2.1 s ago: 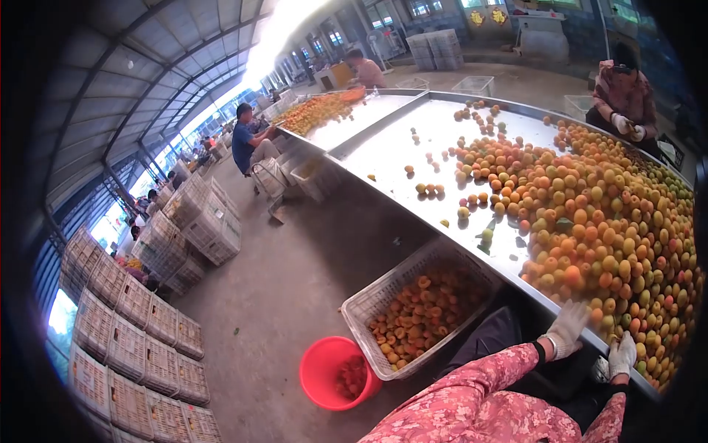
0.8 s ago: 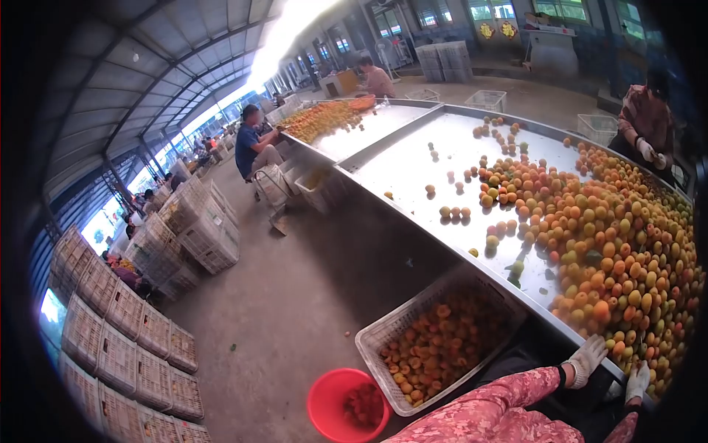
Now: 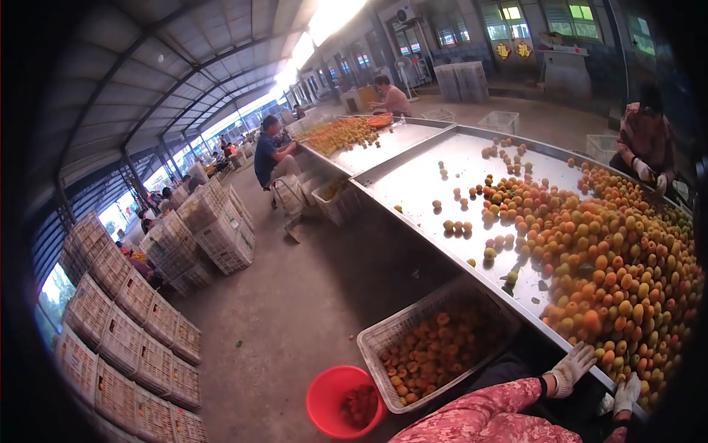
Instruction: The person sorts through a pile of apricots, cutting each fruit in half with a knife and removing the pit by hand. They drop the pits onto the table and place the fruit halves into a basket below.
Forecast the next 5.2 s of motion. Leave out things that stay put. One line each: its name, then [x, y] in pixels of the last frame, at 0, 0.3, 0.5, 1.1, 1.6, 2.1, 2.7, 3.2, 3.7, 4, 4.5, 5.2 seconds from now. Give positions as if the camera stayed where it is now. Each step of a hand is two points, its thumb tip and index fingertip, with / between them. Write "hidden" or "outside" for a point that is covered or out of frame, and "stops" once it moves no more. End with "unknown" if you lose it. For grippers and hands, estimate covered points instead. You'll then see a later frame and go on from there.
red-handled curved knife: hidden hidden [663, 353] [616, 375] [653, 328] [595, 358] [584, 369] [583, 373] [584, 377] [580, 378] [579, 374] [585, 366]
red-orange apricot: [591, 320] [591, 320] [591, 320] [597, 314] [603, 309] [586, 345] [581, 365] [575, 372] [585, 359] [583, 359] [583, 356] [593, 348]
left hand: [574, 386]/[593, 355] [575, 379]/[590, 355] [576, 385]/[595, 354] [587, 327]/[598, 311] [606, 318]/[602, 308] [583, 343]/[590, 338] [579, 375]/[584, 350] [572, 380]/[580, 359] [585, 362]/[588, 347] [584, 364]/[586, 348] [585, 360]/[586, 342] [588, 332]/[597, 333]
right hand: [623, 383]/[630, 376] [639, 366]/[646, 351] [663, 351]/[651, 355] [609, 381]/[606, 383] [644, 336]/[639, 336] [593, 366]/[590, 366] [581, 379]/[582, 379] [577, 380]/[577, 381] [579, 384]/[580, 387] [572, 385]/[576, 388] [572, 380]/[577, 380] [576, 373]/[586, 364]

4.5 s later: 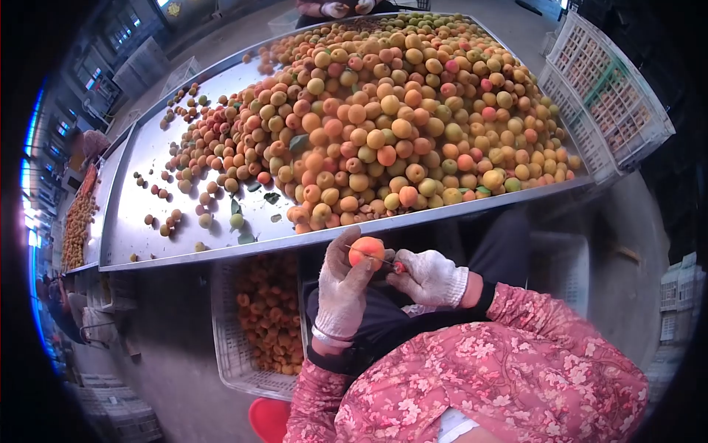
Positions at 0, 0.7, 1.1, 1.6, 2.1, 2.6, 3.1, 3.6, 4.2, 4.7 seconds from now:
red-handled curved knife: [389, 264] [388, 251] [390, 249] [383, 252] [380, 251] [377, 249] hidden hidden hidden hidden
red-orange apricot: [366, 254] [369, 238] [370, 236] [363, 237] [353, 243] [348, 249] [361, 255] [361, 253] [359, 247] [361, 240]
left hand: [373, 258]/[358, 230] [335, 236]/[362, 211] [358, 241]/[367, 212] [335, 231]/[370, 220] [333, 231]/[358, 233] [344, 243]/[353, 227] [365, 252]/[361, 232] [367, 254]/[363, 233] [341, 244]/[358, 231] [344, 237]/[360, 229]
right hand: [386, 280]/[396, 269] [383, 270]/[388, 246] [382, 269]/[387, 246] [384, 268]/[386, 255] [371, 263]/[374, 263] [373, 267]/[366, 234] [370, 280]/[356, 240] [367, 279]/[354, 245] [376, 265]/[362, 225] [370, 258]/[358, 222]

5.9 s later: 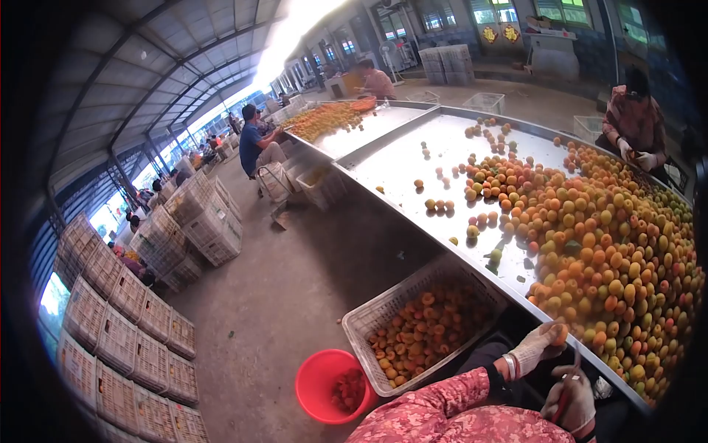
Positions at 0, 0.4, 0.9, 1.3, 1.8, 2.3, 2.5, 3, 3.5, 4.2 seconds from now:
red-handled curved knife: [573, 377] [602, 340] [589, 327] [595, 330] [620, 333] [603, 331] [593, 330] [620, 323] [620, 331] [619, 340]
red-orange apricot: [559, 333] [565, 337] [568, 339] [572, 342] [580, 346] [567, 342] [555, 347] [553, 360] [554, 381] [573, 371]
left hand: [558, 326]/[562, 324] [567, 332]/[572, 327] [574, 336]/[572, 333] [565, 323]/[574, 337] [564, 324]/[582, 342] [552, 322]/[572, 336] [545, 322]/[567, 332] [560, 336]/[570, 348] [573, 354]/[573, 361] [582, 371]/[584, 367]
right hand: [568, 377]/[561, 374] [591, 342]/[593, 341] [581, 324]/[583, 328] [587, 325]/[585, 333] [612, 327]/[607, 327] [592, 326]/[588, 330] [585, 326]/[582, 330] [612, 313]/[605, 323] [600, 339]/[589, 350] [621, 329]/[609, 351]

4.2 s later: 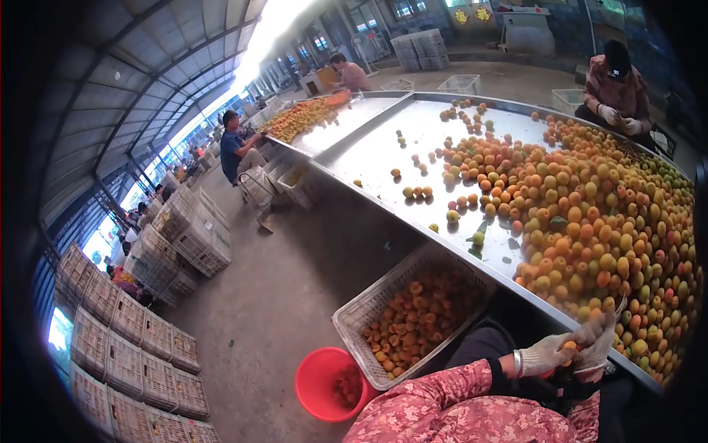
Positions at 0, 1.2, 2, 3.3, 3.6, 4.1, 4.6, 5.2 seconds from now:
red-handled curved knife: [615, 317] [580, 330] [596, 326] [588, 308] [599, 316] [579, 343] [579, 344] [574, 347]
red-orange apricot: [568, 352] [557, 340] [481, 287] hidden hidden hidden hidden hidden
yellow-orange apricot: hidden hidden hidden [572, 311] [576, 333] [569, 340] [568, 342] [564, 346]
left hand: [576, 352]/[579, 347] [564, 319]/[566, 330] [489, 288]/[484, 281] [577, 319]/[576, 298] [576, 344]/[581, 322] [568, 355]/[575, 328] [567, 360]/[574, 329] [563, 362]/[570, 332]
right hand: [617, 304]/[605, 329] [567, 334]/[577, 329] [587, 333]/[587, 334] [581, 312]/[586, 301] [592, 327]/[587, 325] [573, 355]/[575, 356] [572, 355]/[576, 358] [567, 358]/[572, 358]

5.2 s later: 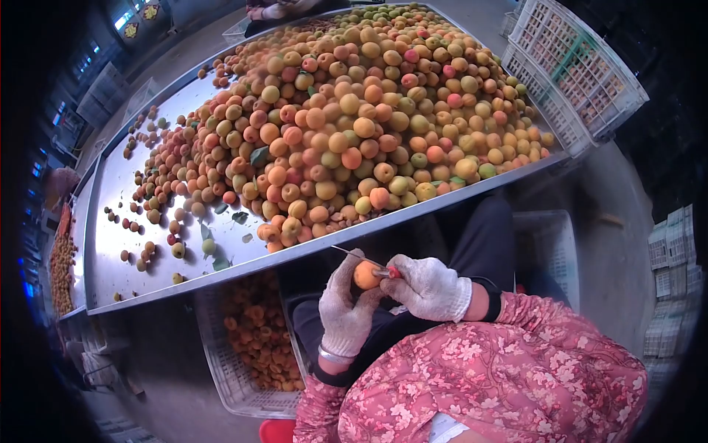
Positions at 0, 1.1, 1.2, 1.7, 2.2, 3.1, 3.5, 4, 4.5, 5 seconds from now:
yellow-orange apricot: [367, 275] [362, 251] [360, 251] [364, 253] [357, 246] [356, 247] [359, 250] [368, 256] [376, 254] [378, 256]
left hand: [385, 288]/[357, 257] [376, 263]/[355, 233] [374, 262]/[350, 231] [375, 262]/[353, 233] [331, 247]/[360, 227] [331, 245]/[361, 233] [353, 254]/[353, 231] [372, 272]/[364, 244] [357, 251]/[365, 238] [358, 248]/[353, 223]
right hand: [383, 288]/[391, 278] [390, 282]/[399, 277] [389, 285]/[399, 279] [380, 287]/[393, 275] [380, 279]/[387, 261] [377, 277]/[385, 260] [377, 281]/[381, 263] [383, 281]/[373, 236] [394, 279]/[377, 246] [393, 277]/[379, 244]

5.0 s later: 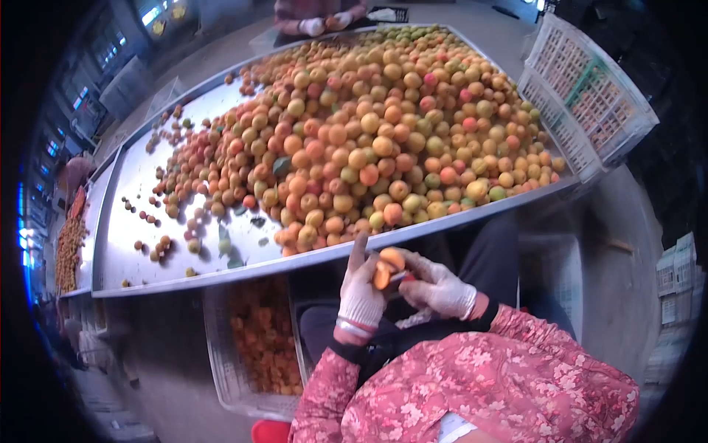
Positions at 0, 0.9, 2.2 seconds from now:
red-handled curved knife: [398, 277] [359, 279] [471, 225]
yellow-orange apricot: [387, 267] [266, 306] hidden
left hand: [369, 258]/[366, 235] [268, 313]/[254, 301] [297, 238]/[295, 216]
right hand: [400, 286]/[389, 255] [362, 305]/[356, 271] [466, 211]/[461, 221]

